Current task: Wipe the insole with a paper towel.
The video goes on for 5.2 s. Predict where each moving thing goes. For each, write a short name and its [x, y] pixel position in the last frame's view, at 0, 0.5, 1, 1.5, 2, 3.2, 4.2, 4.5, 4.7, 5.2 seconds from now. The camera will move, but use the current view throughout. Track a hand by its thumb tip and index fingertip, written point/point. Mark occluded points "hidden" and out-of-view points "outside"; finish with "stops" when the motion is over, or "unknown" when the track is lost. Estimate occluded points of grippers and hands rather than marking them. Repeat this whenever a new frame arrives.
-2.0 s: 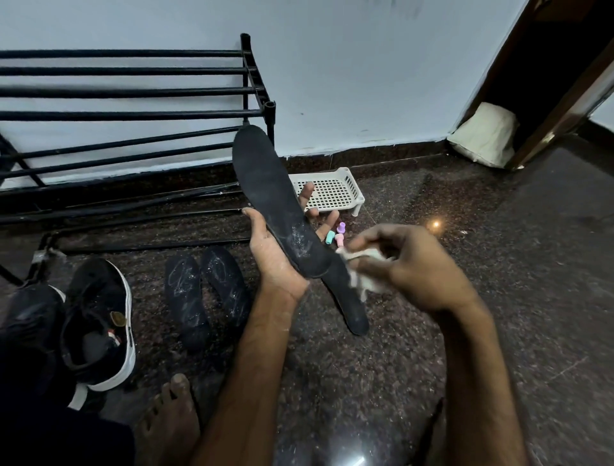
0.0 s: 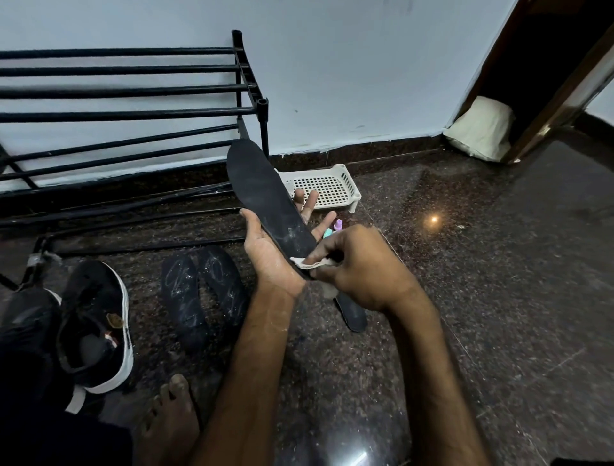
black insole: hidden [268, 197] [297, 192] [319, 196] [301, 200] [298, 207] [302, 203] [321, 212] [318, 206] [321, 227]
white paper towel: [315, 266] [338, 262] [366, 250] [359, 253] [350, 243] [366, 233] [310, 242] [351, 221] [330, 213] [359, 198]
right hand: [314, 271]/[306, 267] [339, 258]/[343, 249] [370, 215]/[380, 243] [365, 212]/[370, 253] [355, 242]/[365, 232] [371, 233]/[381, 223] [309, 249]/[308, 243] [357, 210]/[358, 200] [335, 224]/[329, 216] [371, 190]/[368, 175]

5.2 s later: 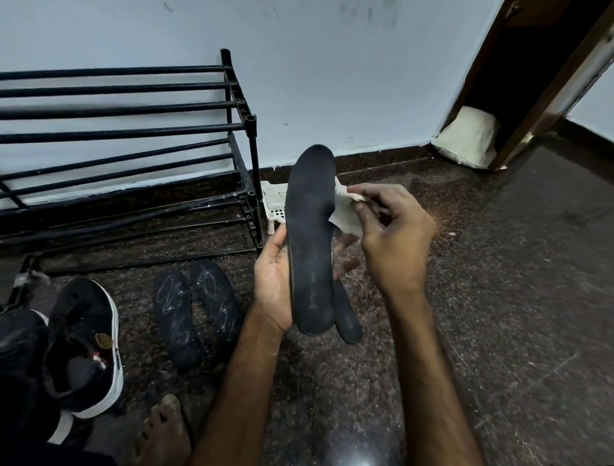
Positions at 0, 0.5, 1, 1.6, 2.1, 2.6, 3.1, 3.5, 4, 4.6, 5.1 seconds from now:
black insole: [311, 240] [290, 244] [279, 250] [302, 252] [313, 260] [304, 265] [286, 265] [291, 257] [274, 288] [318, 282] [316, 282]
white paper towel: [346, 211] [308, 319] [288, 280] [363, 212] [344, 216] [353, 220] [299, 341] [291, 270] [345, 340] [345, 278] [350, 293]
left hand: [294, 227]/[330, 221] [273, 236]/[310, 227] [264, 234]/[305, 229] [278, 235]/[323, 232] [290, 237]/[331, 256] [284, 237]/[326, 252] [243, 245]/[298, 246] [258, 241]/[303, 243] [244, 263]/[273, 265] [282, 260]/[314, 269] [291, 256]/[322, 266]
right hand: [358, 203]/[354, 188] [310, 322]/[299, 317] [295, 289]/[283, 285] [365, 208]/[364, 194] [351, 230]/[348, 214] [356, 226]/[357, 211] [295, 329]/[286, 326] [297, 276]/[291, 272] [342, 327]/[337, 326] [352, 270]/[363, 266] [356, 248]/[361, 279]

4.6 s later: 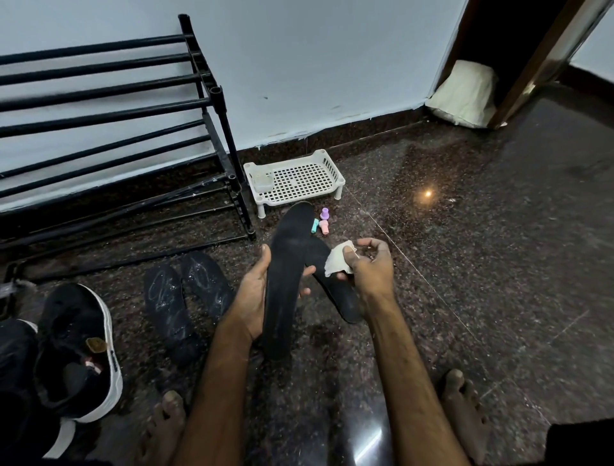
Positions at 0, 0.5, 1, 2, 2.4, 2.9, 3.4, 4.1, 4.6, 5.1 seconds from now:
black insole: [285, 277] [282, 278] [270, 274] [291, 282] [281, 279] [301, 273] [280, 273] stops
white paper towel: [339, 258] [343, 275] [334, 259] [326, 252] [358, 270] [356, 287] [343, 309] [285, 299] [292, 297] [293, 313]
left hand: [268, 247]/[303, 253] [277, 242]/[312, 249] [275, 237]/[312, 245] [286, 252]/[319, 261] [260, 264]/[290, 266] [280, 273]/[287, 271] [276, 274]/[274, 267] [270, 287]/[292, 295] [293, 280]/[293, 288] [285, 297]/[284, 299]
right hand: [345, 250]/[357, 244] [346, 226]/[354, 259] [340, 244]/[338, 240] [321, 243]/[336, 234] [367, 256]/[370, 252] [363, 275]/[360, 270] [349, 304]/[340, 292] [301, 310]/[299, 292] [289, 298]/[299, 304] [298, 307]/[303, 285]

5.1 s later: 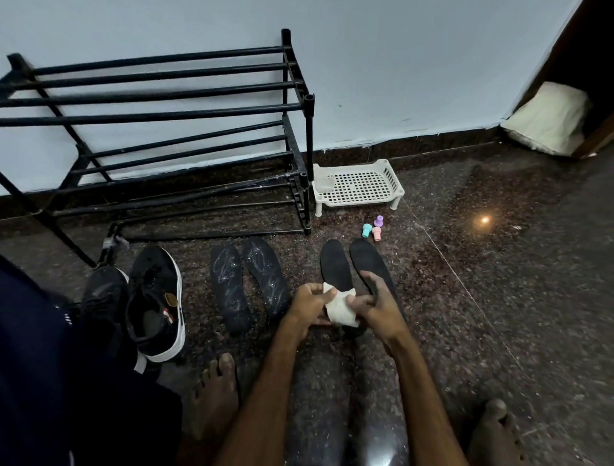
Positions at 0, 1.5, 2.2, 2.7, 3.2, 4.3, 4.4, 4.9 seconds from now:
white paper towel: [341, 306] [355, 301] [395, 278] [367, 279] [387, 166] [310, 245] [317, 326] [331, 361]
black insole with white streaks: [268, 280] [332, 258] [364, 235] [332, 245] [347, 249] [300, 222] stops
left hand: [335, 290]/[333, 292] [321, 270]/[320, 257] [313, 343]/[306, 347] [288, 166]/[348, 172] [306, 169]/[368, 181] [247, 140]/[317, 145] [241, 138]/[310, 143] [240, 139]/[305, 146]
right hand: [347, 301]/[354, 282] [365, 274]/[348, 290] [389, 256]/[381, 253] [358, 257]/[349, 260] [391, 160]/[393, 136] [330, 258]/[308, 251] [328, 318]/[312, 315] [333, 340]/[315, 342]

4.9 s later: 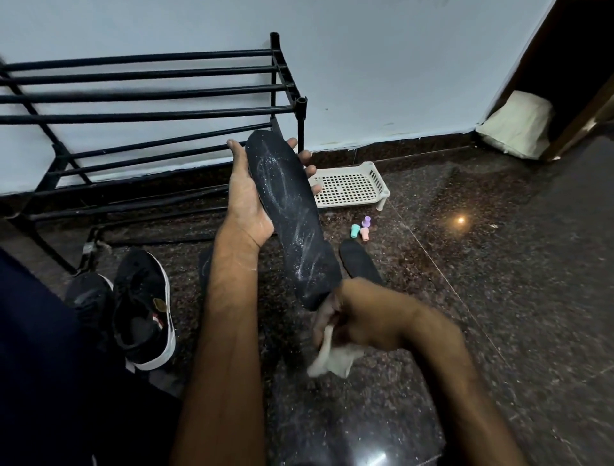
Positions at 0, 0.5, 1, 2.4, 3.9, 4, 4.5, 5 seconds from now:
white paper towel: [333, 357] [334, 345] [376, 228] [357, 302] [387, 190] [364, 209] [390, 213] [398, 186]
black insole with white streaks: [293, 219] [294, 219] [320, 233] [305, 228] [376, 291] [371, 285] [367, 282] [375, 284]
left hand: [237, 140]/[300, 148] [238, 145]/[300, 150] [292, 157]/[347, 170] [256, 160]/[312, 160] [357, 191]/[409, 208] [342, 186]/[397, 205] [332, 185]/[392, 205] [340, 181]/[404, 205]
right hand: [334, 337]/[317, 340] [340, 327]/[323, 331] [390, 219]/[379, 211] [366, 293]/[356, 293] [389, 195]/[385, 183] [371, 212]/[361, 201] [398, 213]/[384, 203] [401, 189]/[395, 175]

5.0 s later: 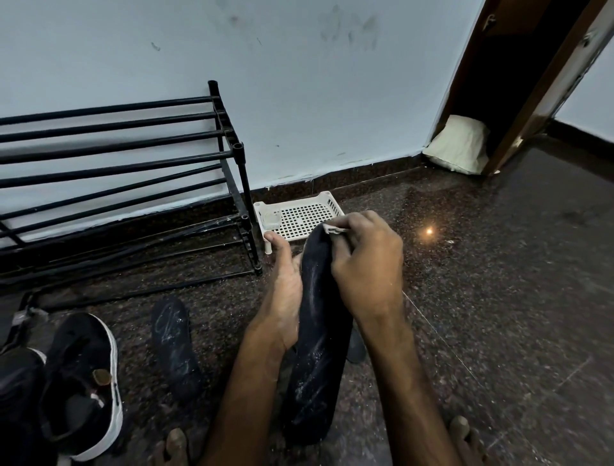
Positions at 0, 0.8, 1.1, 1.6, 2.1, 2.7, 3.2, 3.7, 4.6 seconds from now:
white paper towel: [334, 229] [323, 230] [384, 217] [360, 246] [369, 212] [343, 233] [343, 235] [346, 232] [319, 253]
black insole with white streaks: [321, 333] [321, 340] [308, 328] [309, 321] [303, 312] [305, 311] [303, 313] [309, 313] [308, 326]
left hand: [275, 230]/[345, 245] [275, 228]/[347, 248] [248, 230]/[334, 232] [274, 231]/[341, 241] [295, 237]/[342, 258] [298, 234]/[340, 254] [292, 232]/[339, 254] [295, 232]/[343, 248] [295, 236]/[348, 249]
right hand: [337, 231]/[330, 218] [324, 236]/[318, 221] [388, 219]/[391, 204] [333, 245]/[347, 234] [376, 225]/[374, 203] [352, 245]/[340, 223] [355, 249]/[343, 225] [355, 242]/[348, 222] [335, 260]/[318, 248]

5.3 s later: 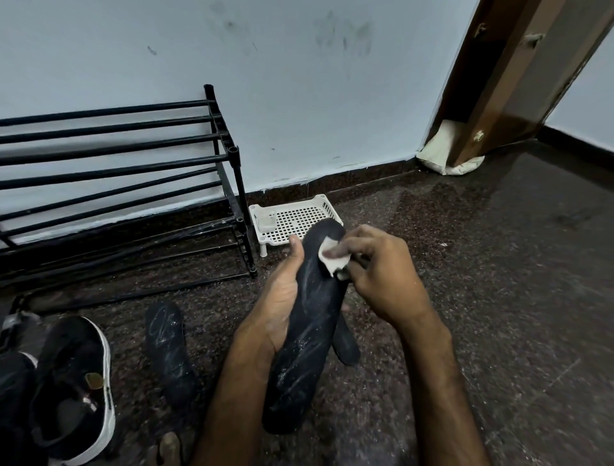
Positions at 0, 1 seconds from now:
white paper towel: [333, 257] [346, 231]
right hand: [346, 260]/[330, 252] [354, 240]/[347, 222]

